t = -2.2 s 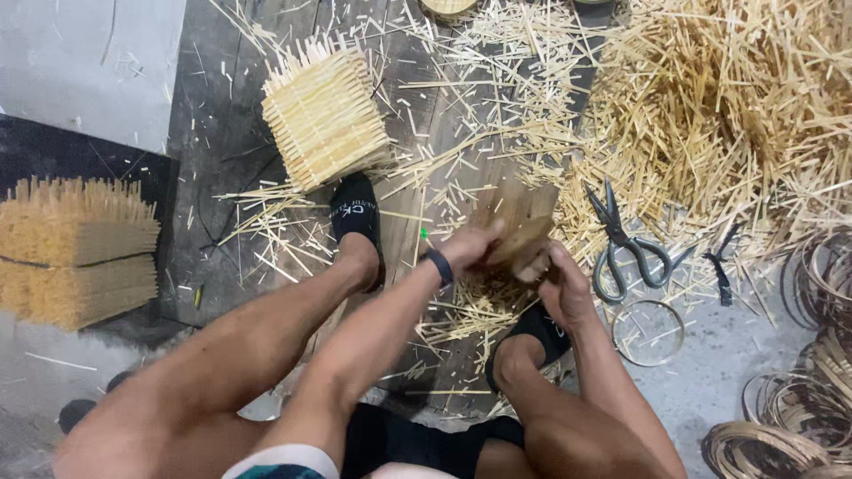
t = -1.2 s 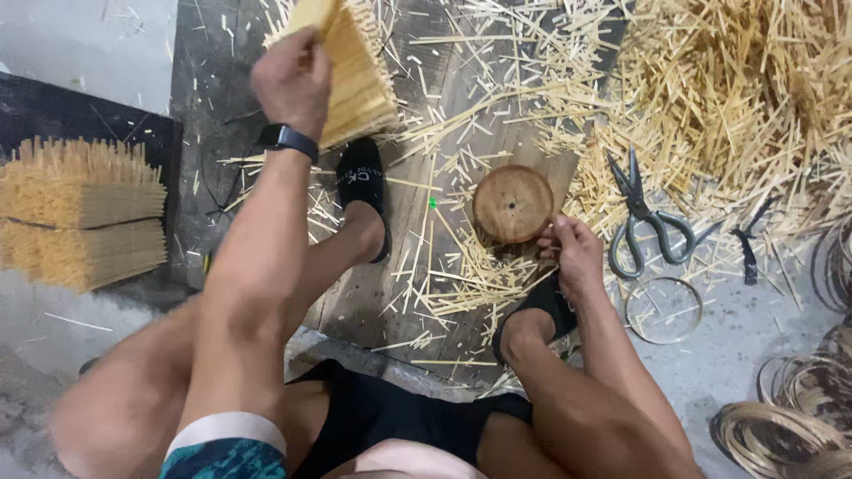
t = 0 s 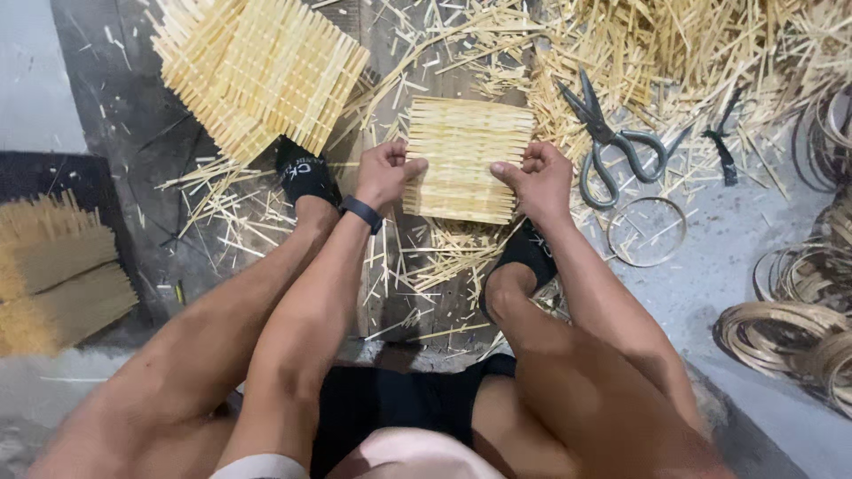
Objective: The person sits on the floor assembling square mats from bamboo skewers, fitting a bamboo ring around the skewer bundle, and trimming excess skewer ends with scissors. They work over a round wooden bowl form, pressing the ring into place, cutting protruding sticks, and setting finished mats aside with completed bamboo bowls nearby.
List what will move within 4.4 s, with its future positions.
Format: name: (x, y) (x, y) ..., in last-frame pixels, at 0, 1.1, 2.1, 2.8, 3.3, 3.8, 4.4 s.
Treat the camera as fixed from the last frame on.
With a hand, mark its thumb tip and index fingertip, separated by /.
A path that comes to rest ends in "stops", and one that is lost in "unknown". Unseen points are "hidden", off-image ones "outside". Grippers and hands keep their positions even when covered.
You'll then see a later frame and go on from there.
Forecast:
thin bamboo ring: (646, 232) (570, 173) (462, 121) (472, 149) (465, 155) stops
left hand: (429, 158)/(418, 150) (556, 187)/(582, 156) (381, 73)/(391, 101) (420, 124)/(422, 126) (421, 147)/(418, 138) stops
right hand: (495, 167)/(517, 158) (613, 202)/(622, 185) (549, 95)/(518, 115) (519, 145)/(521, 140) (508, 150)/(516, 145) stops

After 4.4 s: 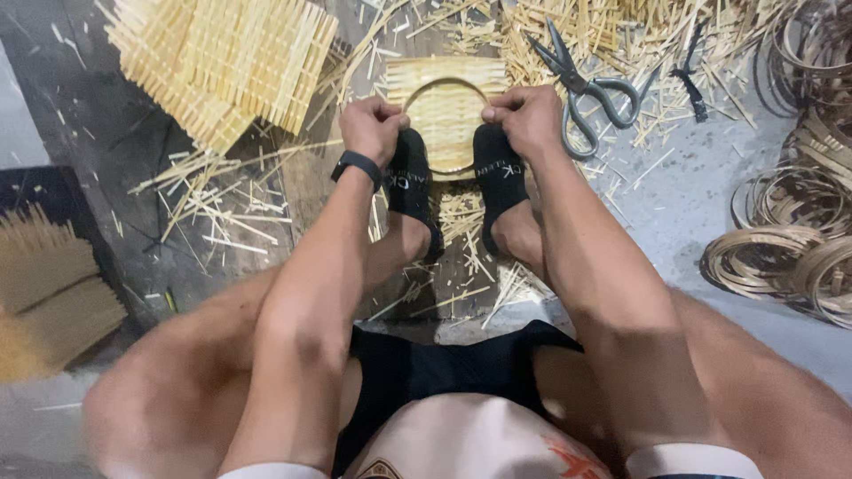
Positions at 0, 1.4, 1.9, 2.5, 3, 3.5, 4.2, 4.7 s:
round wooden mold with block handle: hidden hidden (450, 86) (454, 105) (457, 110) (462, 109) (461, 112) (454, 114)
woven bamboo mat: (446, 117) (457, 112) (460, 86) (461, 70) (466, 79) (470, 85) (467, 87) hidden
thin bamboo ring: (446, 126) (455, 130) (448, 87) (452, 102) (455, 109) (461, 110) (459, 113) (453, 112)
large metal scissors: (578, 87) (578, 87) (578, 87) (577, 113) (539, 128) (534, 106) (528, 102) (533, 96)
left hand: (403, 117)/(398, 112) (456, 69)/(445, 82) (438, 133)/(451, 120) (474, 139)/(442, 73) (472, 134)/(441, 82) (460, 137)/(449, 87) (481, 132)/(451, 82) (471, 139)/(460, 79)
right hand: (486, 111)/(493, 102) (476, 100)/(481, 117) (698, 73)/(709, 67) (577, 154)/(582, 137) (529, 152)/(558, 134) (553, 131)/(575, 117) (540, 128)/(569, 111) (540, 131)/(574, 96)

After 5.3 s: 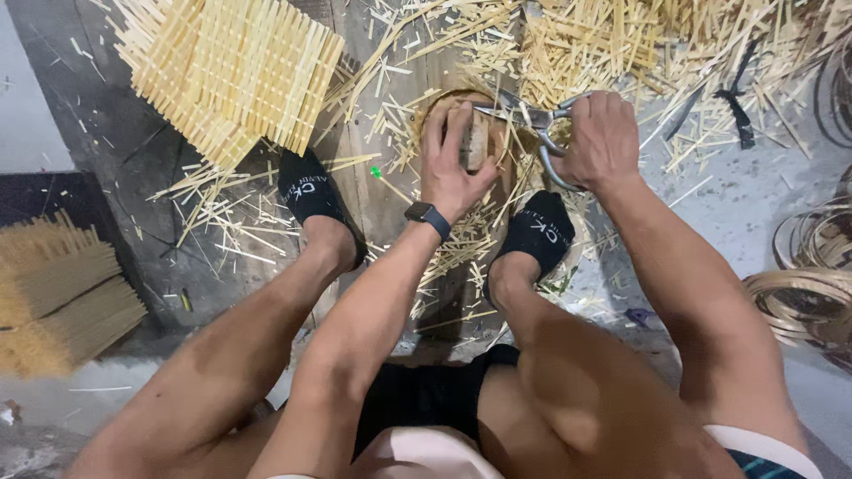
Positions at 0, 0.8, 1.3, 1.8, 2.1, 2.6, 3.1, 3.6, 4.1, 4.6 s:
round wooden mold with block handle: (466, 137) (463, 134) (466, 133) (472, 136) (465, 138) (476, 163) (469, 148) (501, 153) (530, 166) (495, 158)
woven bamboo mat: hidden hidden hidden hidden hidden hidden hidden (490, 137) (366, 34) outside
thin bamboo ring: (465, 136) (462, 133) (466, 132) (470, 136) (465, 138) (475, 162) (468, 149) (490, 135) (366, 34) outside
large metal scissors: (538, 118) (545, 119) (536, 113) (549, 118) (611, 105) stops
left hand: (487, 160)/(464, 104) (460, 168)/(478, 115) (481, 169)/(488, 127) (466, 176)/(484, 153) (440, 100)/(434, 99) (464, 118)/(459, 113) (447, 165)/(456, 167) (483, 145)/(481, 128) outside/(320, 1) (468, 113)/(468, 135)
right hand: (558, 148)/(591, 123) (561, 143)/(592, 124) (554, 142)/(587, 114) (571, 140)/(591, 137) (597, 137)/(644, 111) (507, 142)/(509, 146) (499, 164)/(504, 176) (496, 159)/(497, 152) (552, 162)/(532, 149) (522, 164)/(506, 146)

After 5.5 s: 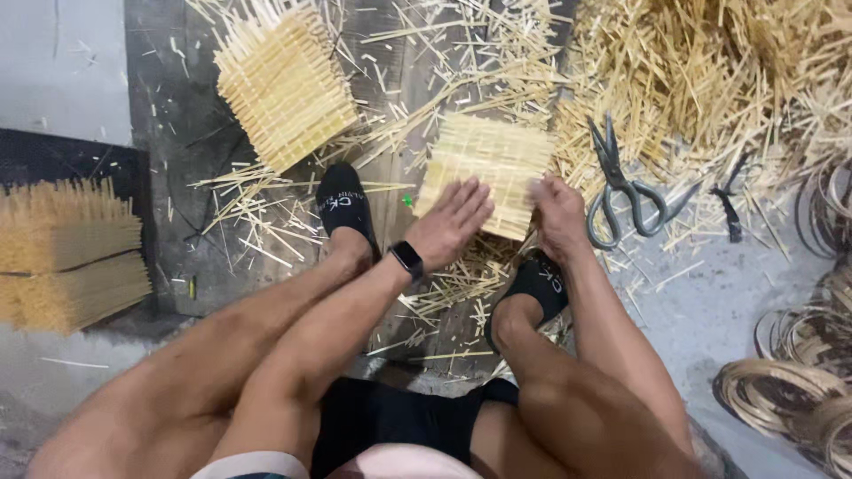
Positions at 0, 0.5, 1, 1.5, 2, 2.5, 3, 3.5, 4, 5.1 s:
thin bamboo ring: hidden hidden hidden hidden hidden (786, 261) (624, 178) (545, 273) (497, 165) (489, 171)
bunch of bamboo rings: hidden hidden outside outside (682, 270) (662, 272) stops
left hand: (458, 217)/(491, 190) (430, 179)/(427, 176) (368, 157)/(358, 145) (308, 165)/(299, 150) (345, 148)/(336, 134) (409, 145)/(403, 125) (581, 229)/(602, 212) (507, 99)/(515, 191) (441, 94)/(485, 128) (446, 150)/(446, 147)
right hand: (534, 187)/(527, 186) (505, 189)/(519, 181) (737, 206)/(772, 179) (835, 263)/(845, 273) (645, 294)/(658, 281) (771, 281)/(748, 277) (704, 176)/(686, 159) (523, 194)/(534, 185) (554, 142)/(548, 124) (531, 175)/(539, 171)

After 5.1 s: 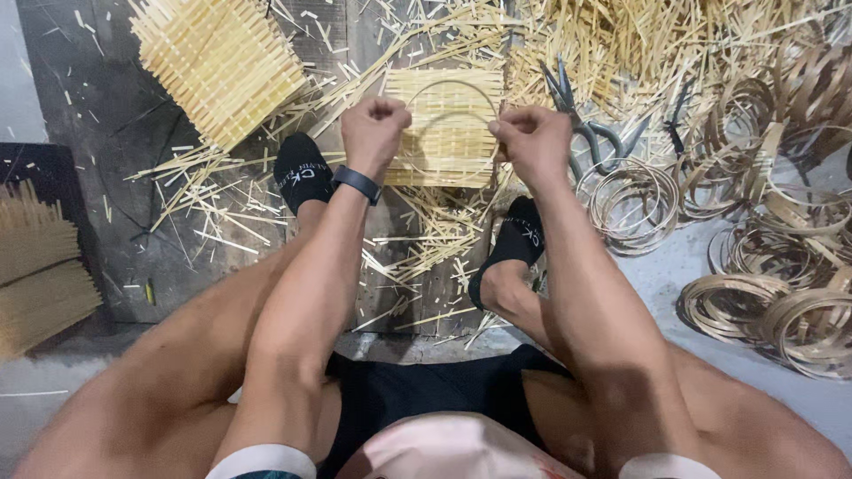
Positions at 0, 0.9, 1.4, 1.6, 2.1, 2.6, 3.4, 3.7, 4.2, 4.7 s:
round wooden mold with block handle: hidden hidden hidden hidden hidden hidden (439, 137) (439, 140) (461, 131) (461, 133)
woven bamboo mat: (442, 128) (442, 128) (442, 128) (442, 128) (452, 127) (448, 132) (447, 141) (446, 136) (468, 116) (463, 116)
thin bamboo ring: (450, 125) (442, 132) (443, 133) (443, 139) (451, 139) (448, 141) (439, 138) (439, 140) (458, 129) (460, 131)
large metal scissors: (572, 122) (572, 122) (572, 122) (572, 122) (572, 122) (572, 122) (572, 122) (572, 122) (579, 159) (543, 146)
bunch of bamboo rings: (630, 205) (630, 205) (630, 205) (630, 205) (630, 205) (630, 205) (630, 205) (671, 208) (668, 191) (668, 191)
left hand: (404, 109)/(403, 105) (402, 127)/(393, 117) (403, 128)/(396, 122) (404, 129)/(396, 124) (457, 86)/(453, 87) (458, 81)/(441, 100) (424, 177)/(429, 160) (467, 156)/(413, 107) (469, 167)/(463, 94) (475, 157)/(455, 113)
right hand: (492, 124)/(500, 119) (483, 122)/(490, 117) (484, 128)/(489, 123) (484, 126)/(488, 122) (433, 175)/(434, 194) (473, 109)/(477, 124) (551, 207)/(546, 196) (577, 187)/(594, 171) (558, 191)/(564, 187) (544, 168)/(566, 158)

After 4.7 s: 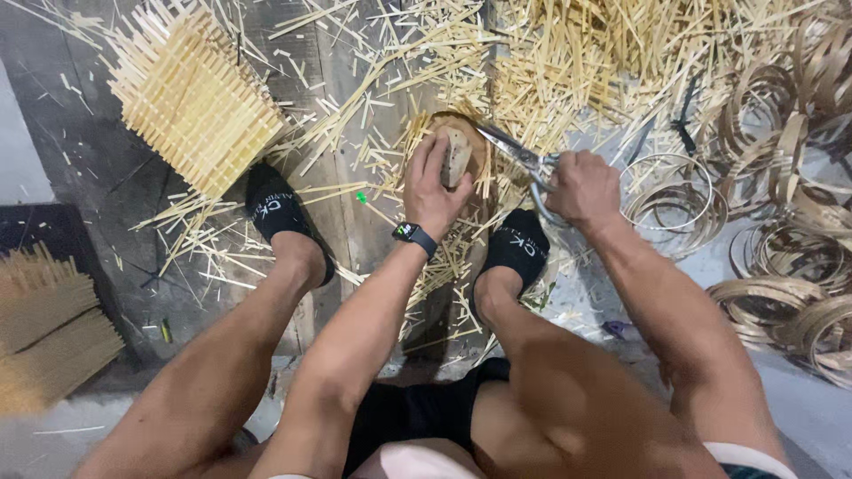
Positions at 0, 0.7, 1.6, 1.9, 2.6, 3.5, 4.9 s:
large metal scissors: (535, 164) (528, 150) (528, 146) (530, 146) (519, 143) (526, 144) (576, 114)
left hand: (466, 177)/(441, 135) (459, 182)/(461, 141) (454, 193)/(465, 163) (446, 193)/(458, 148) (462, 188)/(461, 133) (446, 190)/(470, 162) (417, 163)/(425, 157)
right hand: (543, 178)/(566, 166) (548, 169)/(565, 153) (537, 166)/(564, 149) (536, 170)/(568, 156) (546, 162)/(562, 156) (544, 169)/(559, 155) (490, 180)/(485, 181)

